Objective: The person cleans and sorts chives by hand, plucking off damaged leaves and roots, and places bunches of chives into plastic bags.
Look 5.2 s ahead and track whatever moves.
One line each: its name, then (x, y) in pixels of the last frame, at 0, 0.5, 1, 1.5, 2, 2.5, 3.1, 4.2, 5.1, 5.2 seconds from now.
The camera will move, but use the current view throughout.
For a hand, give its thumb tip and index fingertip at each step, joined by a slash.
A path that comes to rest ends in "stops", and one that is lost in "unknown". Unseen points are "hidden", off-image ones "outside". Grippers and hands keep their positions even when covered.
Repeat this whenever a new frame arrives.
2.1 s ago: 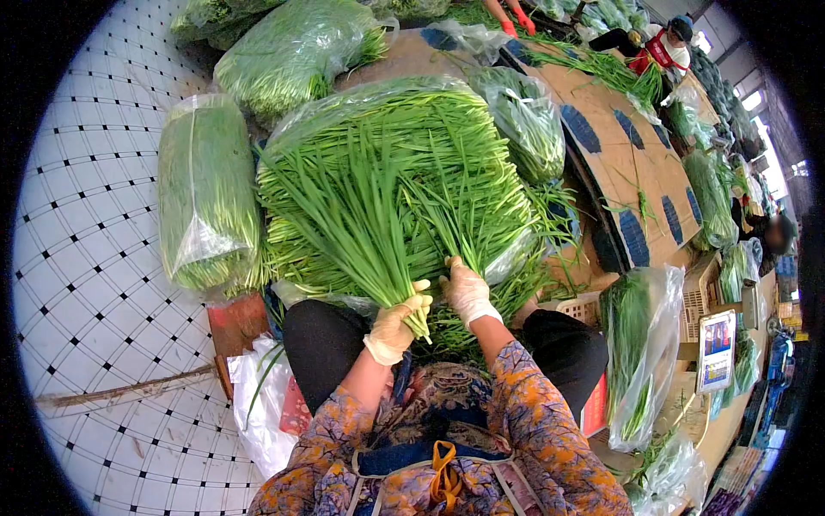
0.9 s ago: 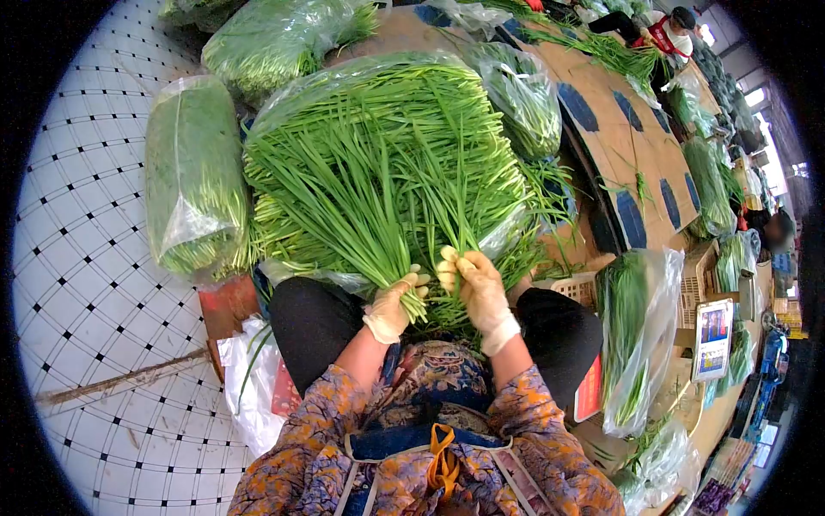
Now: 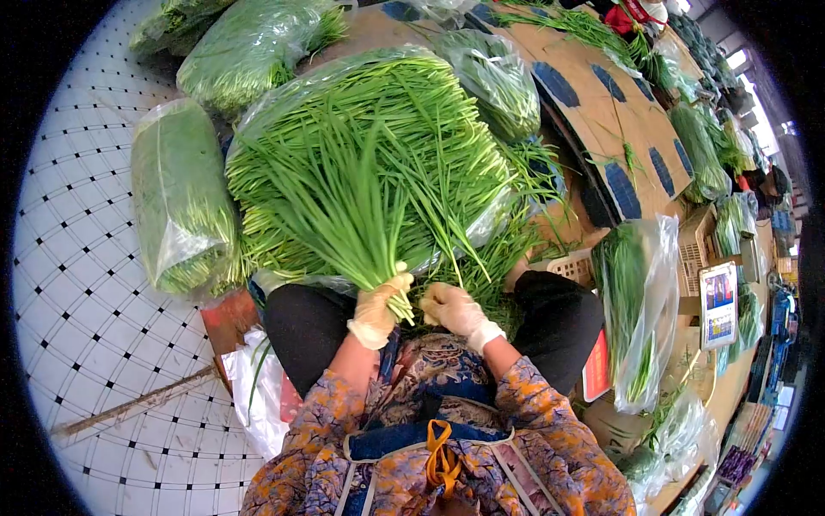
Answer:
bunch of green chives: (351, 217) (339, 229) (343, 231) (360, 225) (374, 236) (372, 242) (370, 247) (461, 256) (370, 242) (383, 234)
left hand: (400, 280)/(396, 265) (380, 274)/(387, 265) (387, 281)/(390, 269) (397, 302)/(405, 283) (421, 313)/(417, 302) (410, 310)/(413, 304) (399, 362)/(403, 339) (451, 365)/(454, 346) (408, 327)/(409, 308) (422, 324)/(418, 312)
right hand: (423, 306)/(427, 304) (446, 259)/(438, 268) (411, 311)/(412, 303) (447, 260)/(439, 258) (416, 257)/(422, 259) (534, 311)/(526, 309) (516, 224)/(513, 187) (579, 234)/(572, 235) (479, 353)/(470, 308) (474, 331)/(462, 280)

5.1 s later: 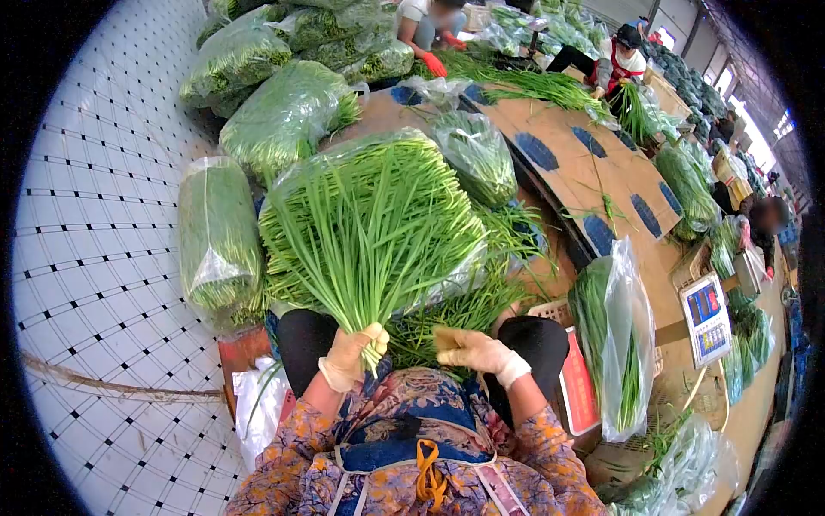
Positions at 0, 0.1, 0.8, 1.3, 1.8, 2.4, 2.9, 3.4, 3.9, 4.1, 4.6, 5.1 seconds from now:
bunch of green chives: (355, 264) (364, 260) (522, 250) (648, 266) (612, 336) hidden hidden hidden hidden hidden hidden hidden
bunch of green chives: hidden hidden hidden hidden hidden hidden hidden hidden hidden (390, 178) (397, 198) (370, 266)
clear plastic bag of chives: (615, 338) (615, 338) (615, 338) (630, 349) (612, 340) (622, 316) stops
left hand: (378, 327)/(383, 319) (390, 328)/(390, 322) (414, 345)/(410, 319) (620, 268)/(624, 264) (633, 287)/(628, 274) (405, 337)/(397, 313) (310, 291)/(302, 270) (352, 260)/(344, 241) (400, 262)/(396, 246) (400, 260)/(396, 244) (409, 272)/(409, 260) (385, 299)/(403, 298)
right hand: (440, 360)/(438, 330) (431, 334)/(430, 305) (494, 296)/(479, 280) (650, 338)/(675, 305) (611, 392)/(630, 369) (445, 307)/(442, 278) (453, 332)/(459, 320) (473, 282)/(457, 263) (447, 177)/(432, 146) (442, 183)/(431, 157) (446, 210)/(451, 192) (427, 317)/(432, 299)

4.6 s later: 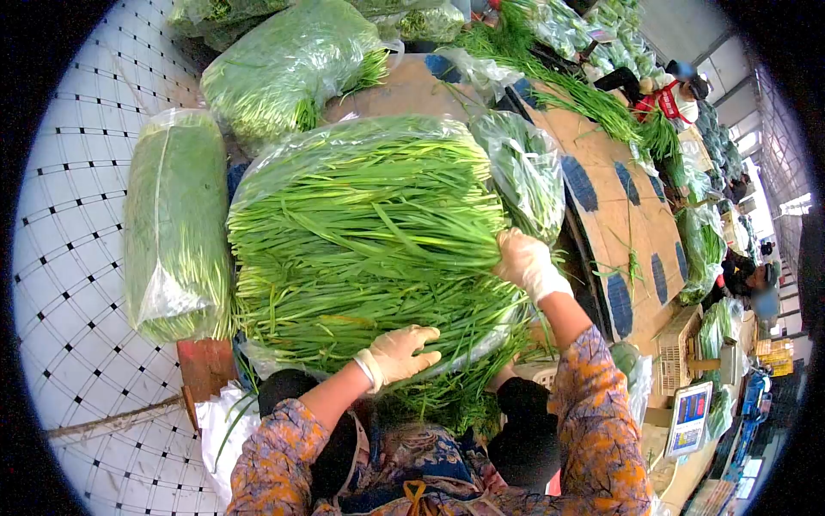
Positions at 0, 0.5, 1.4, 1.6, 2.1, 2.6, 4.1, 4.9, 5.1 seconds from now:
bunch of green chives: (432, 232) (383, 324) (405, 318) (416, 320) (426, 313) (494, 343) (402, 359) (393, 354) (389, 358)
left hand: (437, 357)/(435, 333) (400, 384)/(419, 377) (399, 399)/(423, 387) (397, 381)/(405, 377) (396, 378)/(397, 373) (417, 450)/(425, 442) (427, 429)/(439, 427) (421, 425)/(426, 407) (411, 431)/(435, 426)
right hand: (495, 270)/(505, 246) (446, 408)/(454, 383) (423, 377)/(423, 364) (455, 374)/(446, 372) (483, 370)/(483, 362) (523, 406)/(513, 383) (450, 404)/(447, 405) (463, 407)/(474, 389) (426, 404)/(425, 408)

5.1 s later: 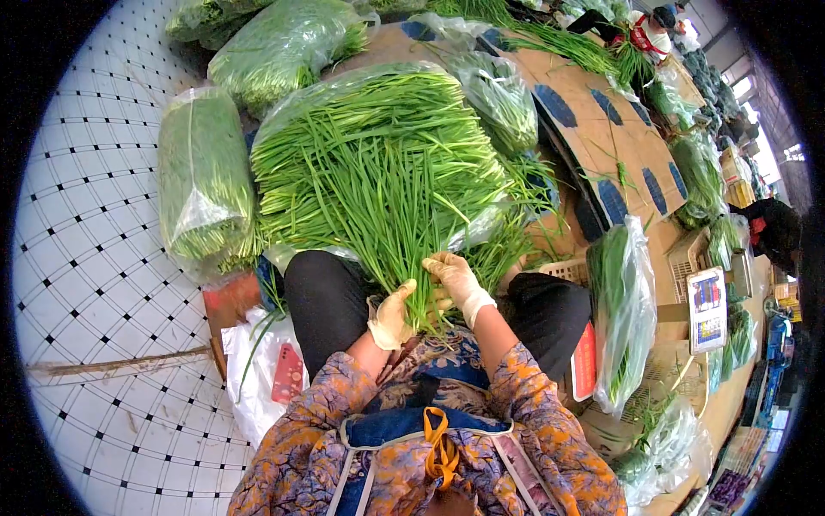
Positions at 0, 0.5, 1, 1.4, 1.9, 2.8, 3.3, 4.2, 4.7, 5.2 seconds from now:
bunch of green chives: (393, 235) (385, 228) (390, 230) (396, 231) (379, 219) (372, 222) (371, 221) (388, 234) (385, 236) (335, 227)
left hand: (415, 282)/(438, 281) (420, 280)/(428, 278) (428, 295)/(418, 279) (417, 284)/(420, 278) (447, 329)/(449, 304) (393, 280)/(386, 274) (386, 275)/(392, 276) (394, 294)/(416, 302) (408, 303)/(416, 297) (371, 280)/(368, 273)
right hand: (427, 260)/(428, 268) (498, 258)/(497, 256) (419, 251)/(426, 250) (431, 257)/(433, 262) (543, 258)/(563, 236) (408, 261)/(412, 219) (406, 279)/(410, 272) (412, 294)/(406, 294) (407, 293)/(409, 292) (477, 278)/(479, 276)

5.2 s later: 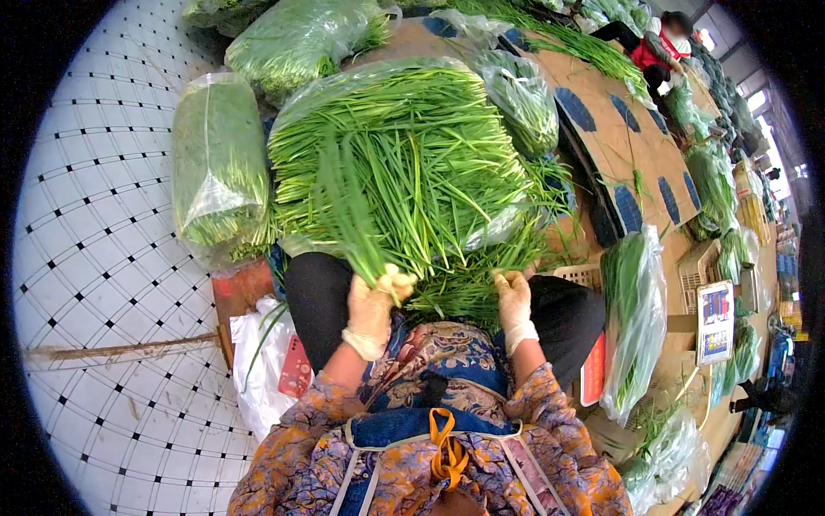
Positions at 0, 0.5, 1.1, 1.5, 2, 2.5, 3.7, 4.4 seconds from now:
bunch of green chives: (355, 219) (372, 227) (392, 230) (383, 232) (294, 230) (386, 229) (388, 226) (376, 234)
left hand: (392, 275)/(388, 268) (406, 267)/(413, 266) (417, 279)/(419, 273) (413, 278)/(418, 276) (359, 258)/(373, 246) (409, 271)/(413, 263) (405, 273)/(416, 270) (404, 282)/(408, 268)
right hand: (494, 278)/(496, 276) (434, 258)/(436, 265) (417, 267)/(416, 269) (488, 258)/(484, 261) (425, 246)/(429, 249) (432, 270)/(435, 274) (447, 267)/(462, 256) (411, 256)/(410, 242)

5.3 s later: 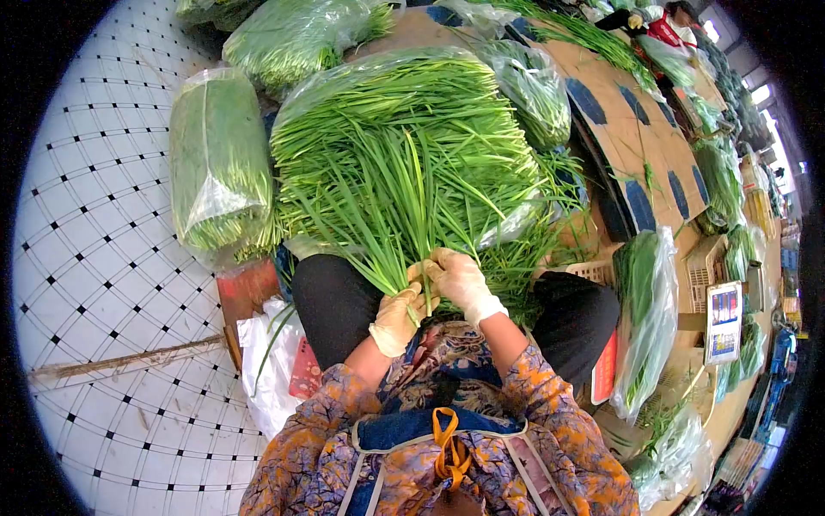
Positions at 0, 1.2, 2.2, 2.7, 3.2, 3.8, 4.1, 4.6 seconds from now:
bunch of green chives: (391, 232) (364, 218) (379, 228) (409, 221) (408, 222) (412, 217) (402, 221) (392, 224)
left hand: (415, 283)/(421, 267) (378, 250)/(387, 246) (406, 262)/(414, 259) (433, 278)/(437, 278) (432, 283)/(431, 268) (423, 277)/(432, 270) stops
right hand: (426, 265)/(433, 265) (443, 240)/(433, 251) (517, 243)/(512, 244) (442, 279)/(436, 290) (439, 265)/(449, 266) (439, 275)/(446, 273) (455, 261)/(459, 265) (438, 295)/(434, 262)

